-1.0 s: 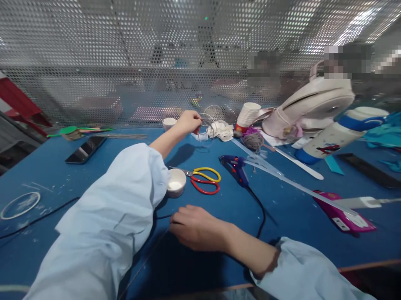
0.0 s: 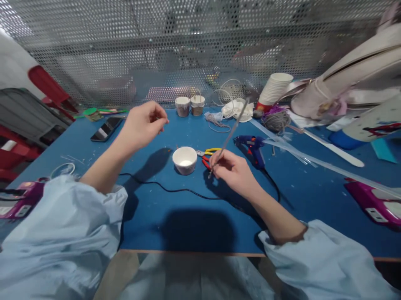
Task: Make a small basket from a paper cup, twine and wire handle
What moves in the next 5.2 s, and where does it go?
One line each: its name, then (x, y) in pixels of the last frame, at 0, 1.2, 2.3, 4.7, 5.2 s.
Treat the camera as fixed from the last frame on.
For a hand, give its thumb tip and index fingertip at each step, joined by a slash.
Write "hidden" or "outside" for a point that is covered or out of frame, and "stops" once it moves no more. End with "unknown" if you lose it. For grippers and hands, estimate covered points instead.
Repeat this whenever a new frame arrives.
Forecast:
thin handle wire: (229, 137) (188, 148) (193, 148) hidden hidden
left hand: (165, 122)/(167, 121) (176, 164)/(186, 163) (197, 182)/(193, 201) unknown
right hand: (213, 170)/(213, 169) (214, 163)/(208, 157) (190, 191)/(193, 183) unknown

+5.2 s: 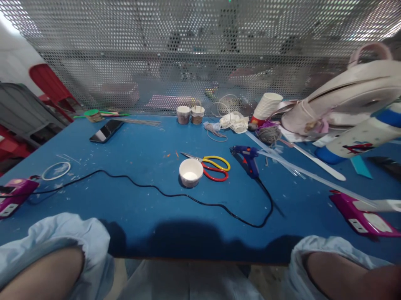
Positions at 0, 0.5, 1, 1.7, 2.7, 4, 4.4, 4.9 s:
thin handle wire: hidden (221, 143) (166, 159) (155, 150) (152, 158) (192, 140) stops
left hand: (116, 229)/(117, 236) (157, 186)/(162, 178) (178, 159)/(181, 163) (177, 158)/(179, 160) (179, 165)/(182, 166) (191, 154)/(197, 153) (189, 165)/(191, 163) (186, 164)/(188, 166)

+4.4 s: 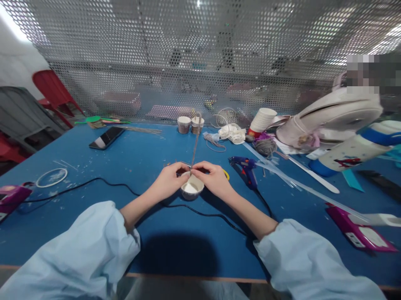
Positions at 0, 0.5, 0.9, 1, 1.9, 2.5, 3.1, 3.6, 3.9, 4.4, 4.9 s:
twine-wrapped paper cup: (192, 188) (193, 187) (186, 177) (185, 175) (186, 185) (192, 183) stops
thin handle wire: (195, 152) (193, 150) (215, 173) (216, 181) (206, 173) (202, 161) (195, 158) (194, 158) (196, 160) (196, 164) (195, 167)
left hand: (189, 175)/(191, 173) (186, 174)/(188, 176) (179, 167)/(180, 172) (178, 165)/(177, 170) (177, 176)/(181, 175) (180, 178)/(183, 178) (181, 178)/(184, 178) (182, 178)/(185, 179) (183, 177)/(185, 179) (184, 176)/(187, 176) (184, 177)/(184, 181)
right hand: (193, 171)/(191, 172) (198, 166)/(193, 159) (216, 153)/(206, 175) (204, 173)/(210, 184) (212, 177)/(206, 178) (217, 166)/(212, 169) (204, 169)/(204, 170) (201, 170)/(201, 170) (204, 171)/(202, 172) (207, 174)/(204, 176) (207, 175)/(202, 174)

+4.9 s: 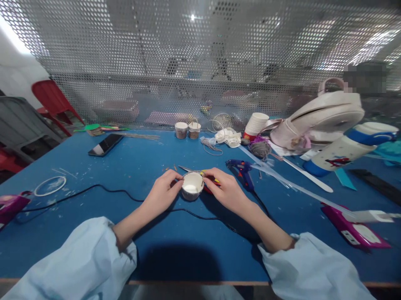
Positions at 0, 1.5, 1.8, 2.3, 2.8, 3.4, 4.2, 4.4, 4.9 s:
twine-wrapped paper cup: (192, 187) (192, 186) (192, 186) (193, 185) (193, 185) (194, 187) (197, 194) (197, 193) (197, 197)
left hand: (182, 181)/(183, 184) (191, 167)/(187, 180) (192, 168)/(187, 181) (178, 178)/(187, 173) (176, 183)/(182, 170) (193, 201)/(188, 182) (195, 207)/(191, 188) (195, 206)/(192, 185) (185, 183)/(190, 177)
right hand: (205, 178)/(200, 178) (201, 176)/(192, 170) (202, 175)/(192, 169) (204, 174)/(193, 167) (218, 172)/(209, 163) (205, 190)/(199, 180) (207, 182)/(204, 184) stops

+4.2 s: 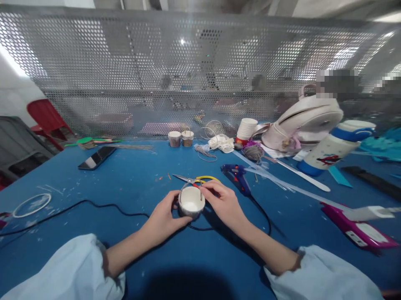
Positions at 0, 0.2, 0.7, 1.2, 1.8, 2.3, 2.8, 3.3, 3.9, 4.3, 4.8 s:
twine-wrapped paper cup: (191, 203) (191, 201) (191, 206) (191, 206) (191, 206) (191, 206) (191, 206) (193, 204) (196, 207) (192, 205) (164, 182)
thin handle wire: (190, 182) (190, 181) (191, 179) (192, 187) (189, 187) (189, 187) (192, 185) (193, 186) (198, 195) (197, 191) (203, 171)
left hand: (190, 217)/(186, 197) (191, 216)/(187, 193) (177, 191)/(183, 184) (190, 187)/(192, 189) (188, 188)/(189, 197) (186, 191)/(191, 192) (185, 197)/(188, 185) (183, 196)/(186, 191) (196, 222)/(194, 191) (194, 217)/(191, 186) (166, 191)/(159, 168)
right hand: (201, 188)/(198, 191) (202, 188)/(199, 192) (201, 188)/(198, 192) (198, 187)/(191, 178) (193, 188)/(190, 186) (196, 190)/(187, 185) (201, 192)/(194, 187) (202, 191)/(194, 186) (202, 188)/(194, 183) (203, 187)/(197, 184) (208, 178)/(204, 179)

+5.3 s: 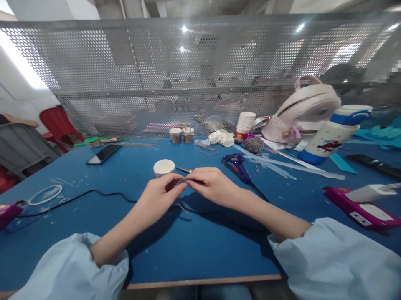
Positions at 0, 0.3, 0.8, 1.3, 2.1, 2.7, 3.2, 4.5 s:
thin handle wire: (184, 180) (162, 186) (109, 190) (77, 238) (107, 236) (102, 243) (101, 246) (177, 199)
red and yellow scissors: (187, 171) (199, 176) (207, 173) (136, 212) (133, 209) (134, 209) (144, 208) (204, 180)
left hand: (186, 184)/(188, 184) (170, 171)/(168, 175) (111, 186)/(110, 190) (66, 232)/(85, 228) (100, 225)/(113, 231) (102, 230)/(112, 237) (104, 233)/(110, 242) (173, 189)/(171, 194)
right hand: (187, 181)/(183, 185) (204, 178)/(201, 175) (215, 179)/(214, 172) (120, 228)/(143, 206) (119, 223)/(139, 215) (121, 222)/(143, 217) (134, 222)/(154, 217) (192, 184)/(198, 182)

